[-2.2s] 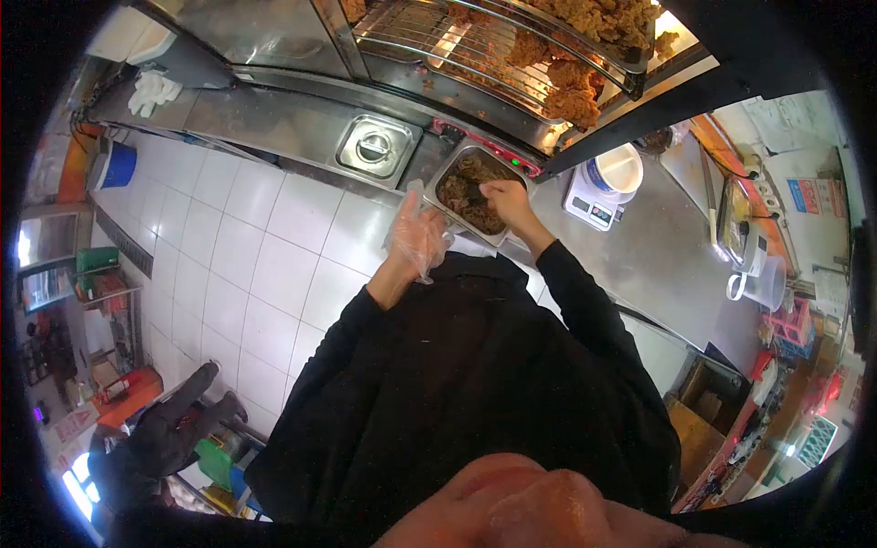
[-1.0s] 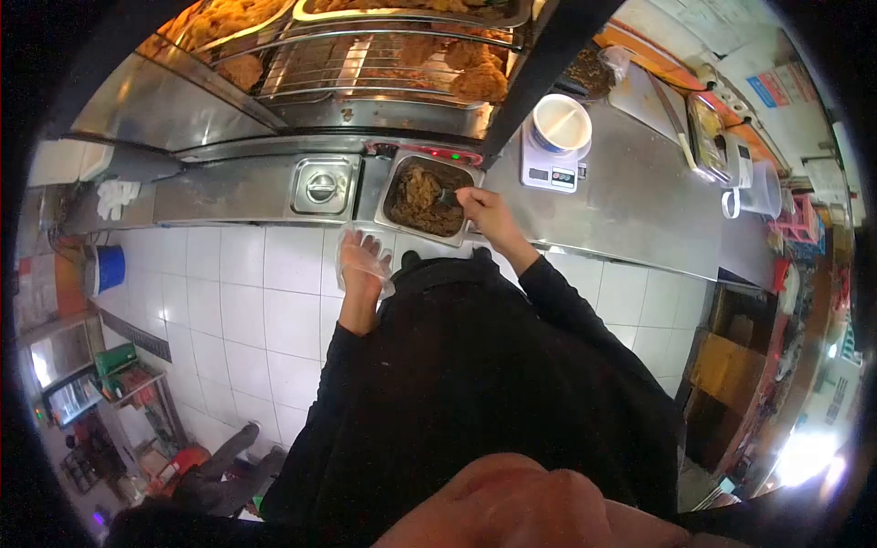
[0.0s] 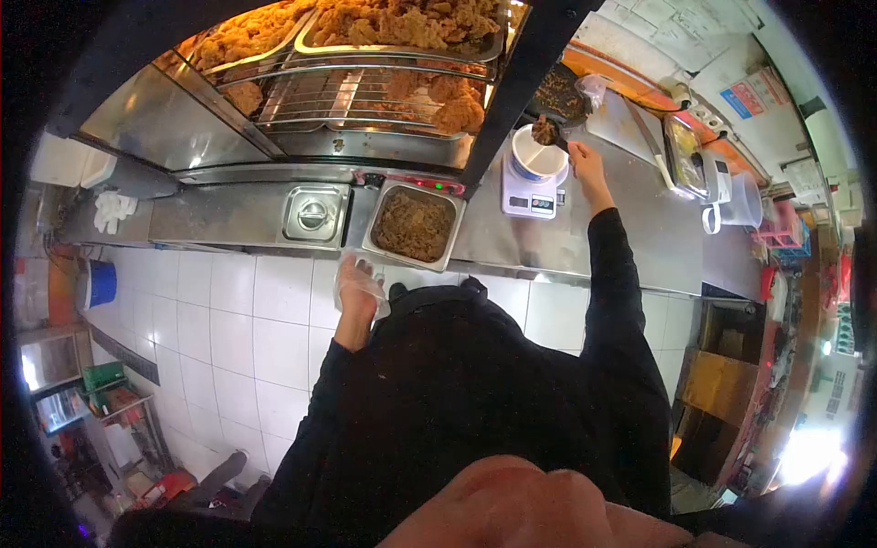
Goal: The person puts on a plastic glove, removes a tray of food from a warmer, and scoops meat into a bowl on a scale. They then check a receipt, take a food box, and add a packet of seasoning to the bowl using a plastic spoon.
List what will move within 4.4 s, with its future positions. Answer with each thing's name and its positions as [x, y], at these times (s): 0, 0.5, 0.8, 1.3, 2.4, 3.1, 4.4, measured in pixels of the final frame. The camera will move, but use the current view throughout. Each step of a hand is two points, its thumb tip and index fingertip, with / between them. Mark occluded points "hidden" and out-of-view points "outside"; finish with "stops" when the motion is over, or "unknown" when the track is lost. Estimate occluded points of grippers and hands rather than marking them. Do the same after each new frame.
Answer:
black serving scoop: [550, 134] [540, 135] [539, 145] [549, 129] hidden [425, 214] [548, 127]
right hand: [570, 140]/[565, 142] [553, 149]/[555, 144] [554, 152]/[558, 148] [562, 140]/[564, 142] [407, 231]/[412, 230] [439, 205]/[439, 210] [565, 141]/[565, 139]

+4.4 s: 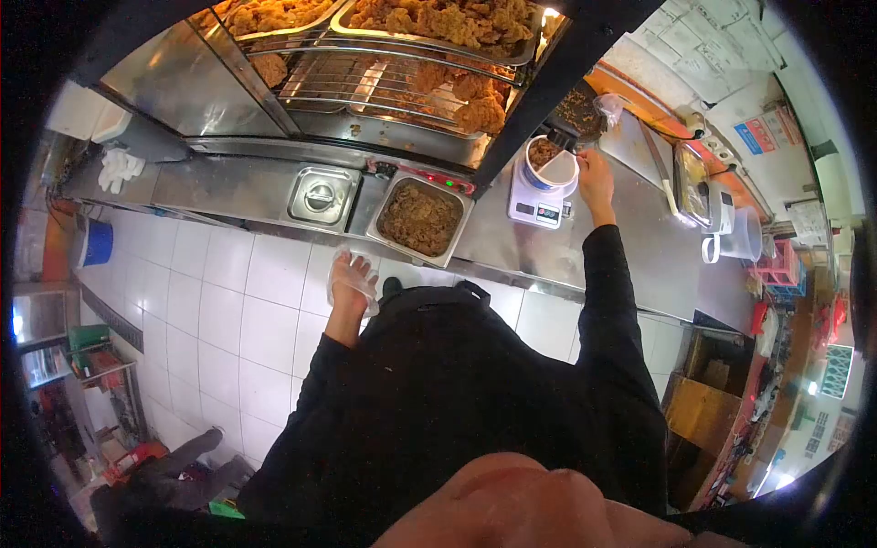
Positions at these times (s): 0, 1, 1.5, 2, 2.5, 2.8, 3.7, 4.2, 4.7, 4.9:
black serving scoop: [563, 138] [452, 219] [426, 221] [424, 215] [429, 214] [465, 195] [423, 215] stops
steel pan lid: [321, 196] [321, 196] [321, 196] [312, 203] [305, 206] [343, 196] [420, 217] stops
left hand: [340, 247]/[351, 247] [305, 195]/[299, 192] [314, 191]/[317, 187] [306, 200]/[307, 197] [301, 198]/[296, 196] [342, 196]/[346, 192] [374, 195]/[370, 183] [370, 225]/[371, 213] [372, 227]/[372, 215] [375, 232]/[375, 217]
right hand: [578, 154]/[579, 152] [488, 222]/[482, 226] [510, 242]/[512, 234] [442, 222]/[446, 213] [457, 216]/[455, 208] [499, 206]/[492, 203] [450, 216]/[448, 210] [451, 264]/[453, 271] [443, 254]/[445, 268] [445, 258]/[451, 271]

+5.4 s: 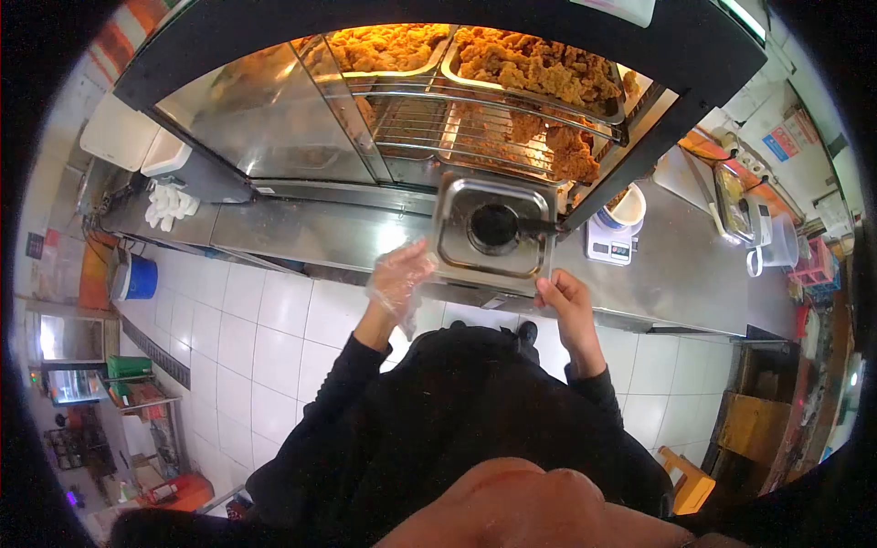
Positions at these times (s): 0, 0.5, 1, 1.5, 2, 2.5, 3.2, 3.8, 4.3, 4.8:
black serving scoop: [503, 227] [455, 123] [418, 111] hidden hidden hidden hidden hidden hidden hidden
steel pan of shredded meat: [493, 244] [446, 151] [412, 130] [405, 121] [391, 127] [391, 127] [391, 127] hidden hidden hidden
steel pan lid: [493, 229] [449, 127] [413, 112] [406, 107] hidden hidden hidden hidden hidden hidden
sliding glass warmer door: [274, 121] [274, 121] [274, 121] [274, 121] [274, 121] [275, 126] [389, 113] [513, 131] stops
left hand: [425, 262]/[424, 243] [383, 146]/[382, 133] [383, 183]/[378, 167] [388, 134]/[372, 119] [377, 254]/[375, 230] [342, 291]/[342, 279] [365, 265]/[361, 257] [412, 226]/[409, 211] [585, 254]/[582, 231] [611, 292]/[617, 266]
right hand: [542, 274]/[548, 292] [498, 152]/[507, 173] [461, 129]/[464, 149] [427, 127]/[434, 147] [420, 132]/[428, 141] [356, 131]/[364, 125] [460, 129]/[479, 138] [490, 206]/[506, 191] [587, 334]/[626, 313] [616, 302]/[646, 282]

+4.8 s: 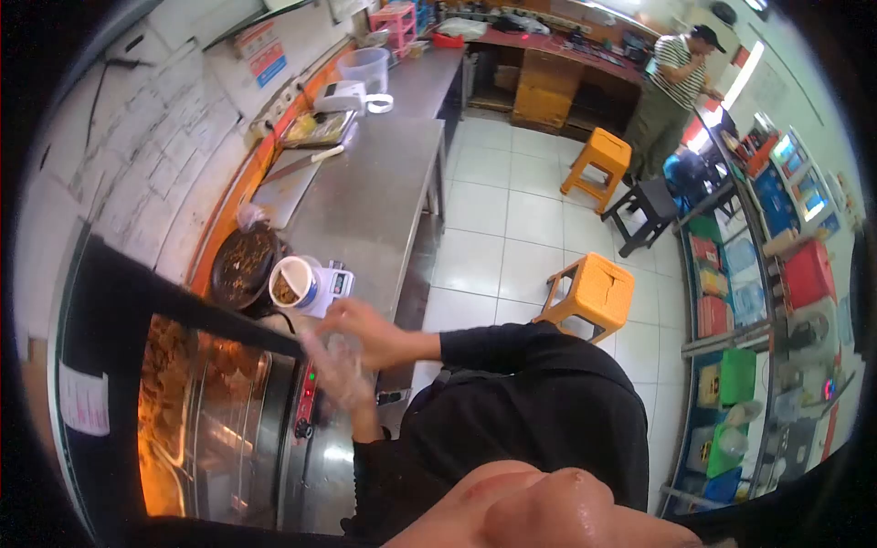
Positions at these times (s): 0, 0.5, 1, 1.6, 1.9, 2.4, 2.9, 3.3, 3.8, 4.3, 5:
blue and white paper bowl: [292, 282] [292, 282] [292, 282] [292, 282] [292, 282] [291, 285] [356, 191] [396, 156] hidden hidden [383, 143]
printed order receipt: [85, 400] [85, 400] [85, 400] [85, 400] [136, 399] [251, 409] [348, 174] [374, 104] [362, 61] [382, 35] [401, 17]
left hand: [344, 346]/[324, 333] [347, 454]/[329, 441] [314, 513]/[301, 508] [101, 439]/[75, 451] [156, 430]/[125, 418] [285, 426]/[225, 412] [383, 195]/[323, 171] [403, 120]/[360, 100] [381, 71]/[350, 58] [399, 39]/[370, 32] [417, 22]/[393, 14]
right hand: [347, 354]/[325, 325] [293, 243]/[294, 238] [251, 297]/[240, 298] [473, 333]/[463, 328] [391, 320]/[388, 314] [298, 271]/[305, 274] [366, 186]/[368, 193] [401, 150]/[405, 152] [454, 168]/[449, 177] [468, 134]/[468, 133] [481, 146]/[482, 147]

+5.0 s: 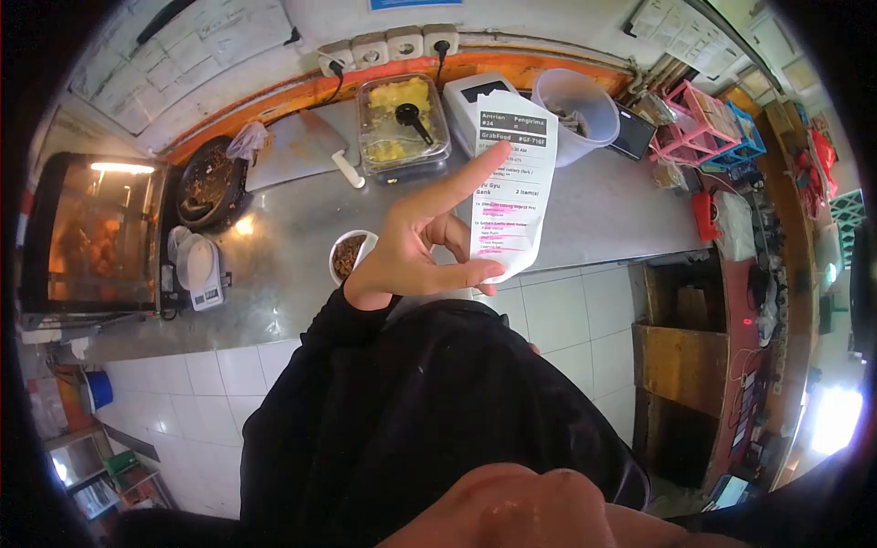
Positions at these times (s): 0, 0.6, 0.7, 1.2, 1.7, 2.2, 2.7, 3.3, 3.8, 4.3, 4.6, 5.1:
printed order receipt: [513, 188] [531, 188] [525, 195] [483, 212] [497, 216] [487, 222] [403, 210] [217, 223] [207, 241] [189, 250] [143, 267] [138, 309]
left hand: [495, 263]/[502, 153] [513, 258]/[522, 157] [507, 266]/[515, 162] [474, 297]/[467, 176] [489, 294]/[486, 175] [481, 298]/[473, 180] [410, 281]/[375, 177] [78, 308]/[66, 296] unknown
right hand: [511, 344]/[513, 344] [521, 303]/[521, 303] [516, 291]/[515, 289] [470, 251]/[467, 243] [778, 420]/[759, 424] [768, 523]/[765, 524] outside [210, 234]/[210, 226] [200, 248]/[193, 226] [176, 259]/[176, 236] [133, 273]/[133, 259] [124, 317]/[125, 309]

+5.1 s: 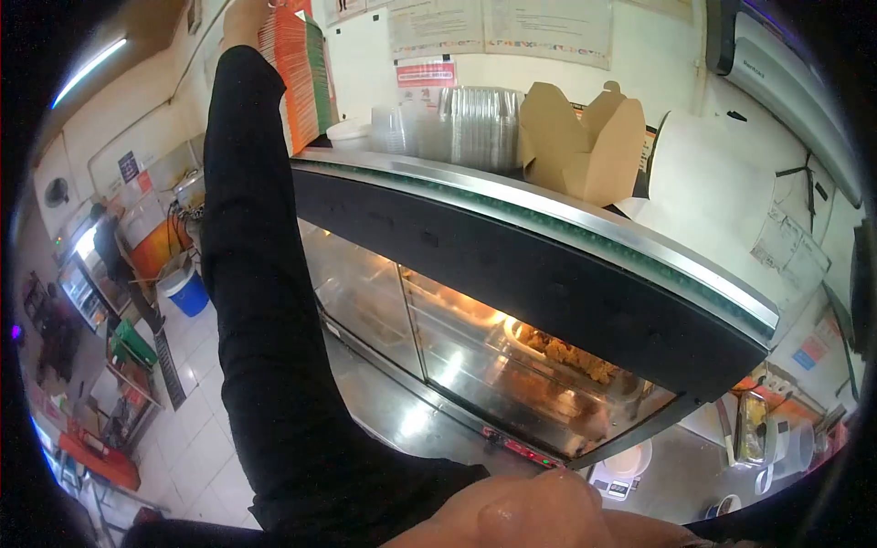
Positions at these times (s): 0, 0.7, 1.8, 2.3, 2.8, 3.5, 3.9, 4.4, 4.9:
blue and white paper bowl: [724, 508] [724, 508] [724, 508] [724, 508] [724, 508] [724, 510] [755, 516] [758, 524] [795, 500]
printed order receipt: [705, 489] [679, 537] hidden outside hidden hidden hidden hidden hidden
orange and green food box: hidden hidden [285, 29] outside [663, 468] [661, 461] stops
left hand: [270, 1]/outside [283, 8]/outside [275, 4]/outside [628, 526]/[627, 528] [674, 479]/[681, 471] [720, 522]/[716, 520] [750, 527]/[747, 527] [757, 531]/[754, 531] [796, 501]/[792, 501]
right hand: [701, 488]/[716, 483] [691, 511]/[708, 508] outside unknown

